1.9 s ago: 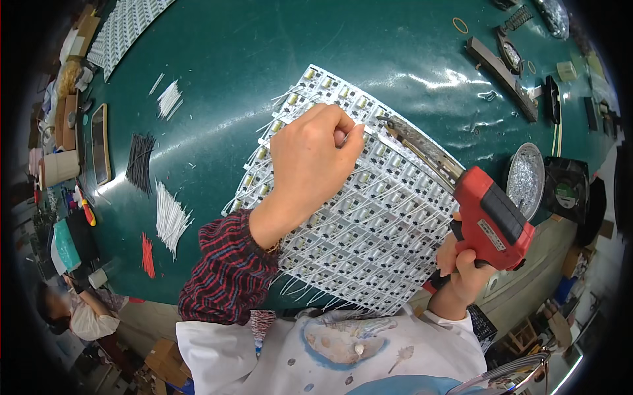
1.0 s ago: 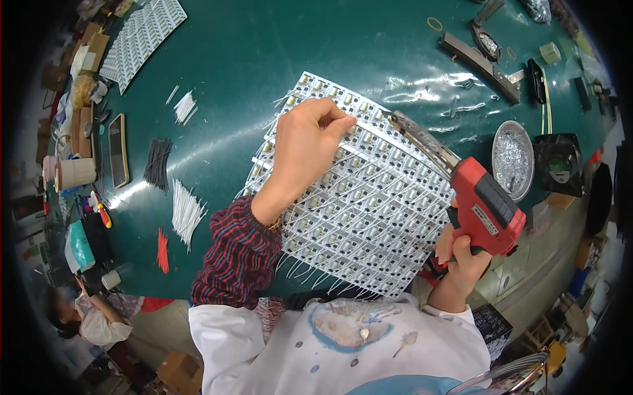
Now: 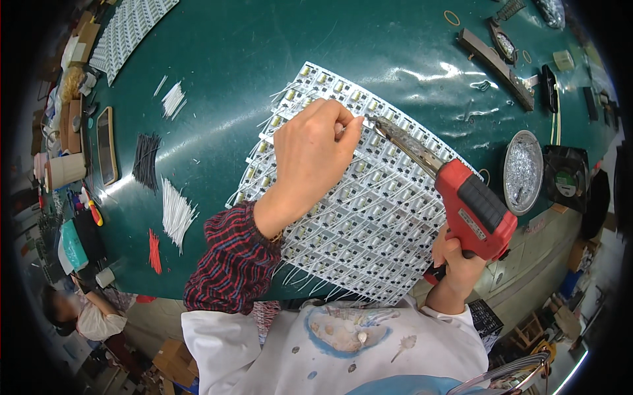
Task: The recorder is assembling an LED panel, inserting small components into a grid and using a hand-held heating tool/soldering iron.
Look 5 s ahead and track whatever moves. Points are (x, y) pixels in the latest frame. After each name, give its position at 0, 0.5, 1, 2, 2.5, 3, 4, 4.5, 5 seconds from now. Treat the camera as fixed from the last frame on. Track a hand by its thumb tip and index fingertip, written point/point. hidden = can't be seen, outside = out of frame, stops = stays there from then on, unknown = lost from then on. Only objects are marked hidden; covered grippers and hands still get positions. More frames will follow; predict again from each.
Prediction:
red soldering gun: (465, 199) (485, 215) (493, 224) (474, 207) (487, 212) (477, 214) (483, 221) (503, 232) (502, 247)
left hand: (358, 122)/(344, 126) (353, 113)/(345, 111) (366, 126)/(359, 127) (366, 130)/(355, 135) (370, 125)/(359, 126) (373, 132)/(363, 134) (374, 131)/(363, 134) (172, 107)/(169, 103) (163, 94)/(161, 99)
right hand: (440, 238)/(454, 211) (470, 255)/(467, 213) (479, 263)/(475, 220) (445, 250)/(459, 217) (474, 255)/(467, 214) (463, 257)/(461, 218) (459, 257)/(469, 222) (482, 265)/(481, 226) (485, 274)/(485, 242)

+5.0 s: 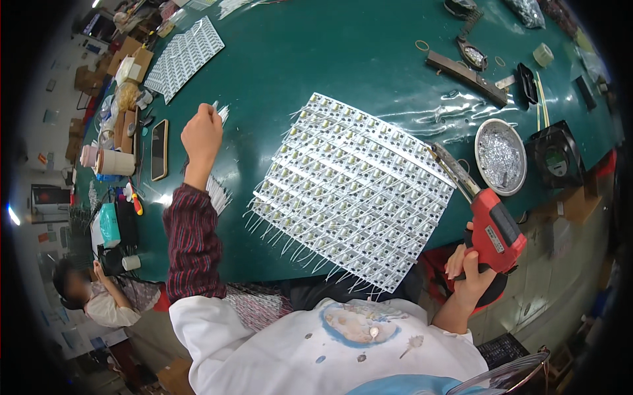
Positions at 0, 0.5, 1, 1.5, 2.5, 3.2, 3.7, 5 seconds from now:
red soldering gun: (490, 222) (486, 214) (462, 199) (467, 201) (467, 200) (465, 203) (475, 209) (464, 213)
small bunch of short white wires: (215, 107) (279, 121) (366, 148) (369, 147) (368, 147) (368, 150) (369, 150) hidden
left hand: (217, 112)/(214, 115) (367, 144)/(360, 145) (370, 149)/(363, 149) (371, 147)/(364, 149) (371, 147)/(364, 149) (374, 147)/(367, 148) (375, 146)/(369, 147) (383, 151)/(375, 153)
right hand: (474, 249)/(474, 223) (471, 246)/(469, 213) (453, 232)/(449, 209) (455, 234)/(453, 211) (447, 235)/(455, 210) (453, 235)/(451, 212) (456, 241)/(460, 214) (450, 241)/(452, 219)

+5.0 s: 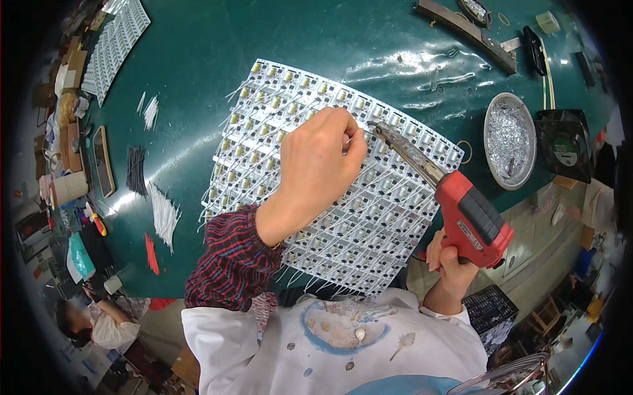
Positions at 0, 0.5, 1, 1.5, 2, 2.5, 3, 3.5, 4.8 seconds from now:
red soldering gun: (464, 210) (469, 211) (476, 209) (500, 190) (499, 187) (499, 172) (512, 182) (508, 176) (502, 191)
right hand: (448, 251)/(447, 213) (453, 253)/(448, 211) (461, 254)/(455, 207) (486, 231)/(466, 192) (488, 221)/(469, 186) (490, 204)/(472, 171) (494, 203)/(479, 178) (493, 202)/(476, 177) (482, 225)/(471, 190)

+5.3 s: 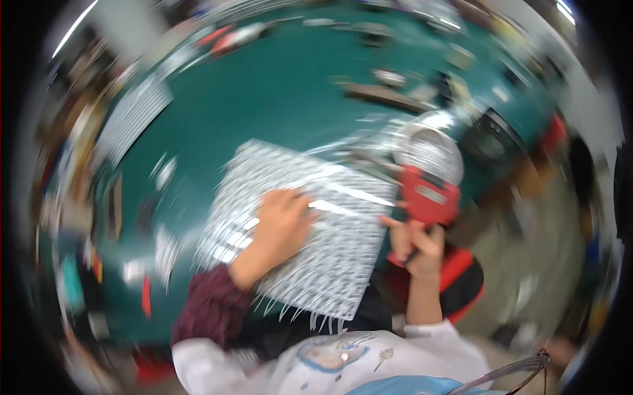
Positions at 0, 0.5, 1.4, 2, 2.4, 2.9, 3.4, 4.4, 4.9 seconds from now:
red soldering gun: (423, 192) (401, 207) (419, 206) (420, 204) (420, 202) (420, 202) (420, 203) (426, 244) (406, 244)
white LED circuit panel: (297, 225) (297, 225) (297, 225) (297, 225) (297, 225) (297, 225) (297, 225) (281, 247) (282, 249)
small bunch of short white wires: hidden hidden hidden hidden hidden hidden (310, 201) (297, 212) (296, 213)
left hand: (308, 217)/(307, 203) (274, 221)/(275, 208) (289, 249)/(290, 236) (157, 184)/(154, 187) (150, 182)/(151, 179) (177, 188)/(176, 186) (306, 201)/(300, 202) (302, 207)/(292, 213) (301, 208)/(291, 213)
right hand: (412, 224)/(399, 208) (385, 241)/(382, 235) (415, 240)/(392, 216) (414, 241)/(398, 216) (412, 237)/(395, 211) (410, 236)/(394, 212) (411, 239)/(395, 214) (413, 285)/(405, 244) (401, 280)/(392, 259)

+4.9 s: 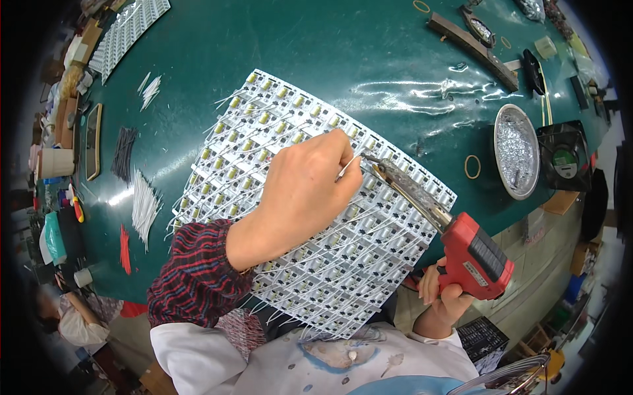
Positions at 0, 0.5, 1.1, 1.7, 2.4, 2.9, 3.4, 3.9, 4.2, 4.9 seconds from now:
red soldering gun: (469, 247) (469, 254) (493, 260) (488, 264) (470, 262) (479, 264) (489, 274) (471, 265) (468, 267) (490, 271)
small bunch of short white wires: (347, 166) (347, 164) (353, 129) (343, 176) hidden hidden hidden hidden hidden hidden
left hand: (357, 161)/(340, 164) (356, 160)/(339, 163) (343, 132)/(338, 134) (365, 167)/(350, 172) (369, 167)/(352, 174) (367, 169)/(353, 172) (371, 172)/(362, 173) (372, 172)/(356, 176) (370, 170)/(355, 175) (378, 173)/(370, 175)
right hand: (453, 292)/(442, 254) (434, 293)/(445, 255) (471, 301)/(463, 250) (468, 312)/(457, 253) (446, 312)/(446, 265) (458, 312)/(453, 253) (470, 319)/(460, 264) (456, 315)/(445, 262) (442, 313)/(442, 273) (474, 317)/(463, 260)

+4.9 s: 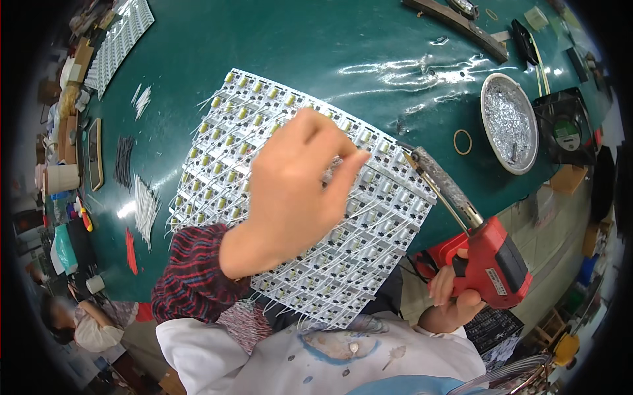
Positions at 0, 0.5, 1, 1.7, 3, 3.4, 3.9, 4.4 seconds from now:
red soldering gun: (492, 255) (475, 254) (477, 257) (478, 255) (483, 260) (488, 267) (495, 267) (496, 269)
left hand: (356, 156)/(347, 158) (363, 164)/(354, 168) (361, 165)/(352, 167) (362, 166)/(352, 168) (367, 170)/(357, 174) (365, 169)/(353, 173) (361, 164)/(360, 162) (380, 174)/(370, 173)
right hand: (475, 306)/(462, 243) (467, 305)/(451, 257) (463, 307)/(450, 256) (460, 302)/(451, 248) (471, 310)/(453, 258) (461, 313)/(454, 270) (475, 314)/(464, 254) (477, 316)/(468, 259)

